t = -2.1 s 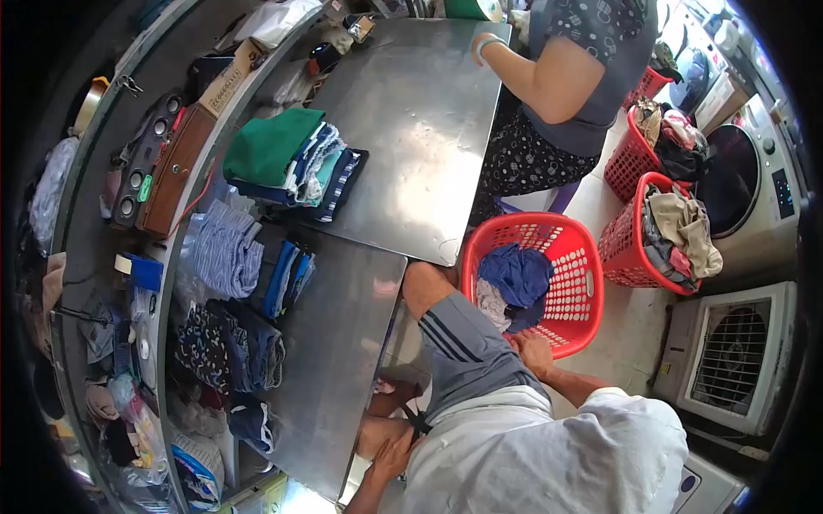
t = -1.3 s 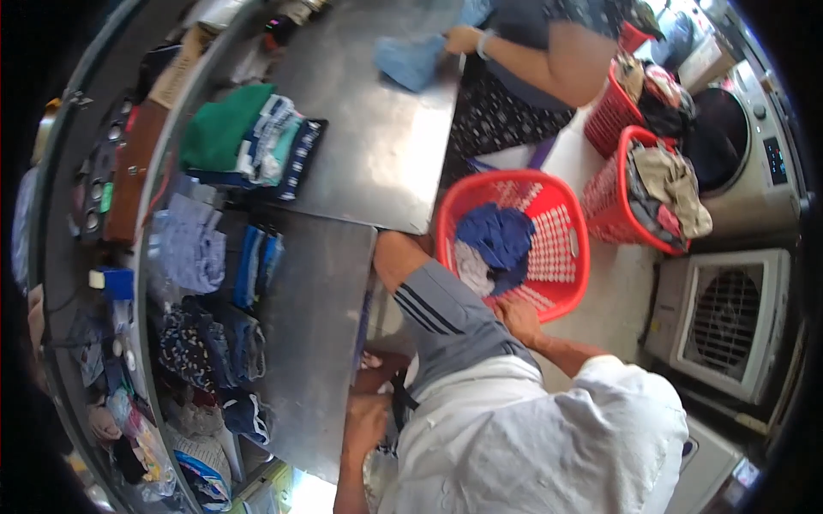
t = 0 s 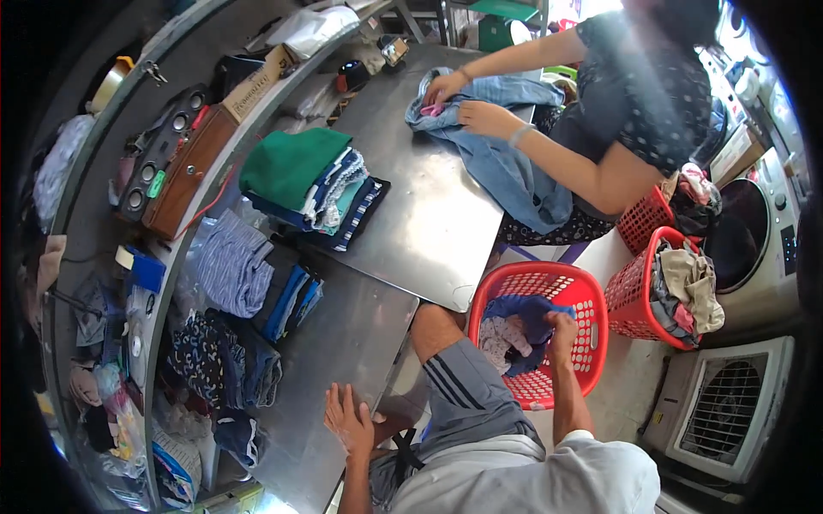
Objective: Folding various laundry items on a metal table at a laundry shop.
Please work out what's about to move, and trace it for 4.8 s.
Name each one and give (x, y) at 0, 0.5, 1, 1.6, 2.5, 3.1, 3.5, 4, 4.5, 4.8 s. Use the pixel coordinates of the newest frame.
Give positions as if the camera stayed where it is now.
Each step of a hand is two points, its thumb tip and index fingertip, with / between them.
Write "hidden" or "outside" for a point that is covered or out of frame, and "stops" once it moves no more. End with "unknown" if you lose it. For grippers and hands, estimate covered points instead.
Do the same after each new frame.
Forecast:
blue towel: (530, 316) (360, 413) (301, 437) (328, 409) (313, 431) (317, 427) (303, 451) (305, 448) (334, 400) (326, 409)
left hand: (363, 405)/(346, 387) (322, 433)/(326, 400) outside/(243, 502) (321, 438)/(311, 430) (246, 504)/(241, 499) outside outside outside (273, 489)/(272, 497) (275, 428)/(270, 415)
right hand: (552, 315)/(547, 315) (412, 470)/(385, 433) (404, 335)/(388, 315) (402, 367)/(376, 345) (414, 208)/(392, 199) (402, 330)/(388, 318) (450, 250)/(443, 249) (455, 302)/(443, 299) (396, 229)/(411, 223) (351, 337)/(364, 345)

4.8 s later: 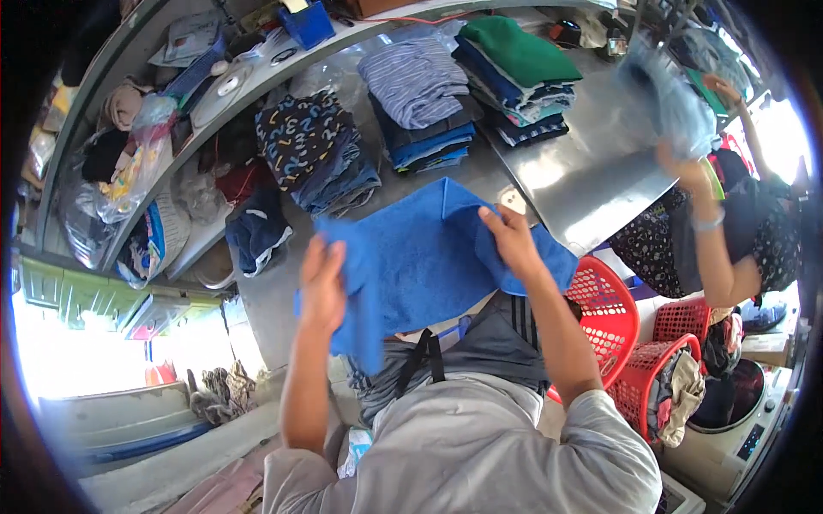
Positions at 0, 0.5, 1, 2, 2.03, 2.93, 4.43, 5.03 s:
blue towel: (422, 257) (437, 260) (430, 252) (570, 275) (564, 277) (554, 301) (372, 77) (399, 285)
left hand: (336, 245)/(330, 232) (433, 253)/(427, 237) (465, 269)/(466, 256) (245, 259)/(236, 262) (232, 265)/(220, 271) (265, 366)/(252, 362) unknown
right hand: (481, 212)/(482, 228) (464, 236)/(466, 237) (464, 231)/(459, 249) (794, 226)/(787, 207) (777, 233)/(771, 215) (758, 194)/(747, 191) unknown

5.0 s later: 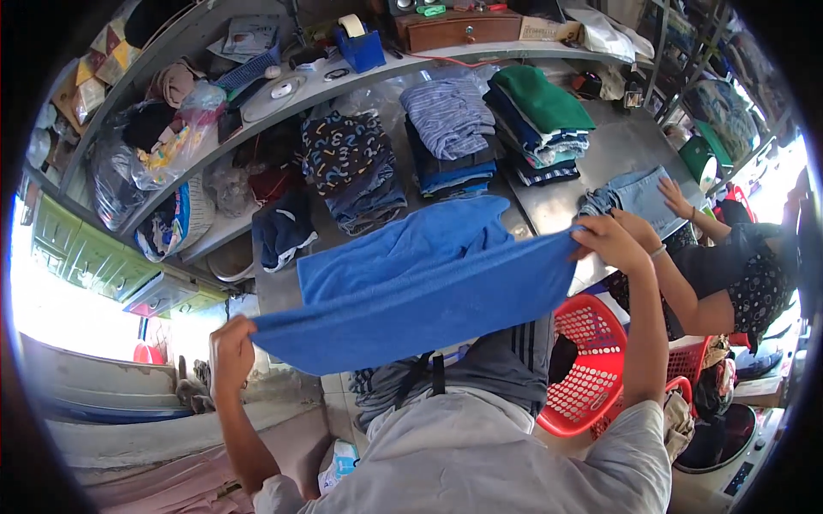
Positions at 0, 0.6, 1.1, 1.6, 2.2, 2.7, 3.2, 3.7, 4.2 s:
blue towel: (418, 289) (411, 256) (411, 302) (395, 228) (422, 327) (413, 326) (408, 322) (405, 307) (372, 183)
left hand: (239, 334)/(246, 330) (149, 372)/(149, 362) (267, 389)/(271, 384) (167, 271)/(175, 259) (216, 424)/(216, 424) (281, 401)/(289, 402) (354, 413)/(347, 386) (280, 354)/(289, 334) (175, 281)/(181, 257)
right hand: (576, 229)/(575, 236) (671, 204)/(664, 197) (586, 303)/(583, 303) (596, 134)/(594, 135) (658, 269)/(655, 261) (576, 318)/(574, 314) (526, 353)/(514, 327) (533, 275)/(525, 264) (555, 144)/(543, 120)

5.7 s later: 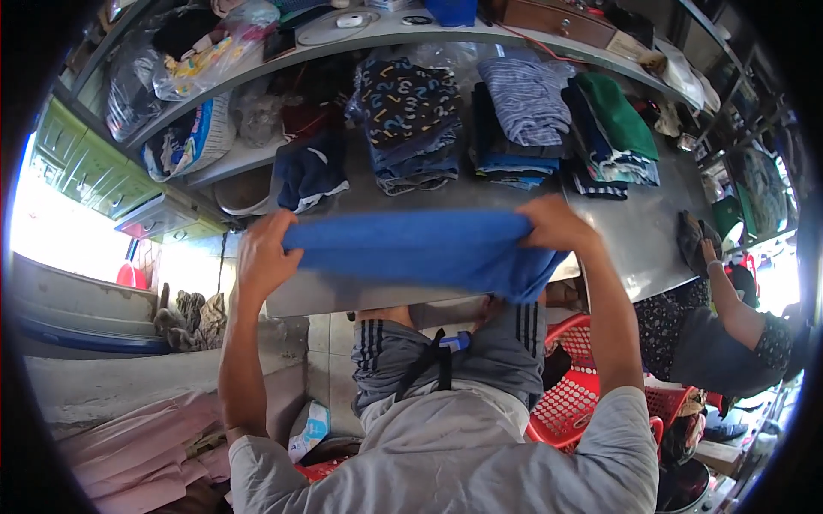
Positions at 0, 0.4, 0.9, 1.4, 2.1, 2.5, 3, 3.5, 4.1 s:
blue towel: (418, 248) (435, 227) (422, 246) (412, 252) (416, 248) (411, 250) (410, 249) (434, 246) (410, 249)
left hand: (292, 247)/(290, 228) (297, 275)/(303, 270) (361, 238)/(358, 217) (335, 246)/(332, 223) unknown
right hand: (526, 244)/(520, 224) (532, 277)/(526, 251) (471, 215)/(459, 210) (519, 223)/(511, 213) (525, 203)/(528, 204) (534, 245)/(539, 238) (513, 259)/(520, 248) (513, 226)/(515, 219) (529, 228)/(530, 214)

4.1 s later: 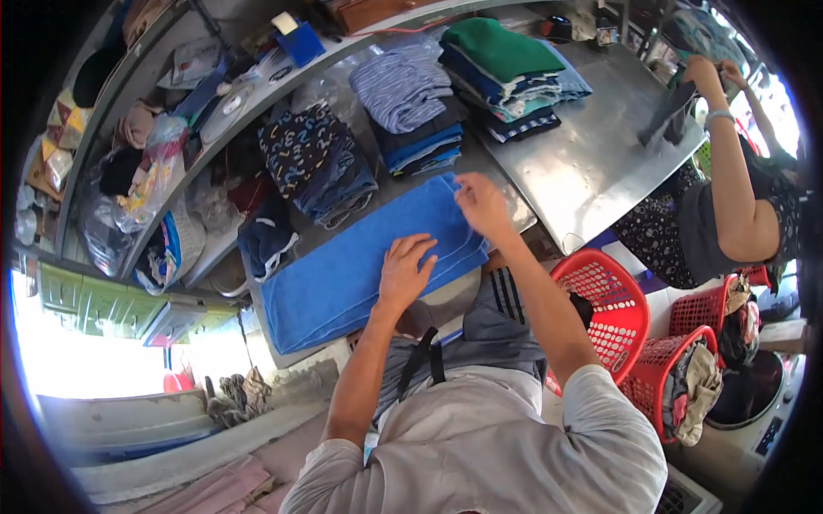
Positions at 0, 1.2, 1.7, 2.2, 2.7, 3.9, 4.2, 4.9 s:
blue towel: (366, 267) (368, 270) (365, 273) (370, 269) (400, 250) (434, 234) (336, 166) (303, 134)
left hand: (436, 266)/(437, 249) (283, 341)/(284, 333) (274, 348)/(276, 343) (289, 314)/(273, 312) (348, 294)/(325, 293) (418, 239)/(389, 220) (337, 192)/(287, 155) (283, 134)/(265, 132)
right hand: (466, 200)/(461, 186) (465, 238)/(459, 232) (479, 256)/(467, 252) (419, 317)/(396, 291) (372, 303)/(373, 272) (454, 233)/(478, 201) (372, 171)/(389, 121) (341, 134)/(352, 104)

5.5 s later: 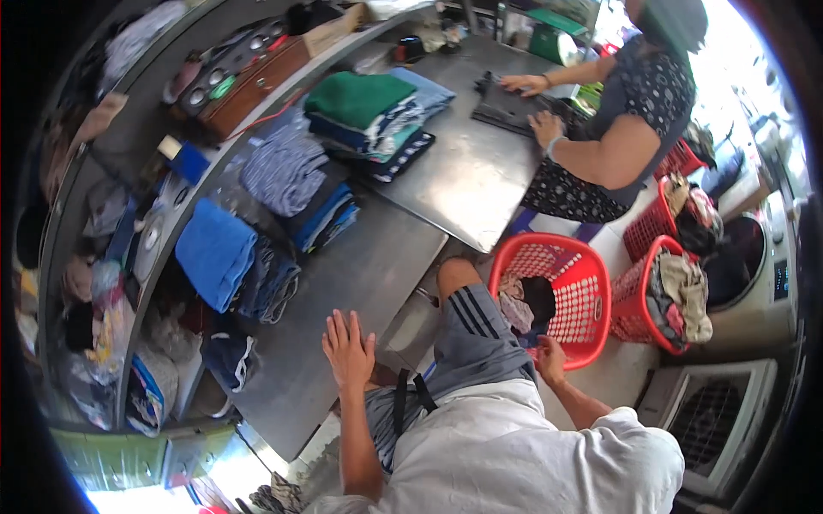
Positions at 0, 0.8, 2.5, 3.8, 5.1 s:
white patterned shorts: (517, 312) (517, 312) (456, 222) (315, 309) (270, 328)
left hand: (362, 332)/(345, 310) (362, 332)/(343, 312) (374, 325)/(354, 306) (282, 366)/(259, 366) (188, 362)/(183, 361)
right hand: (542, 344)/(541, 335) (508, 316)/(536, 297) (467, 221)/(473, 209) (389, 299)/(369, 280) (356, 201)/(334, 217)

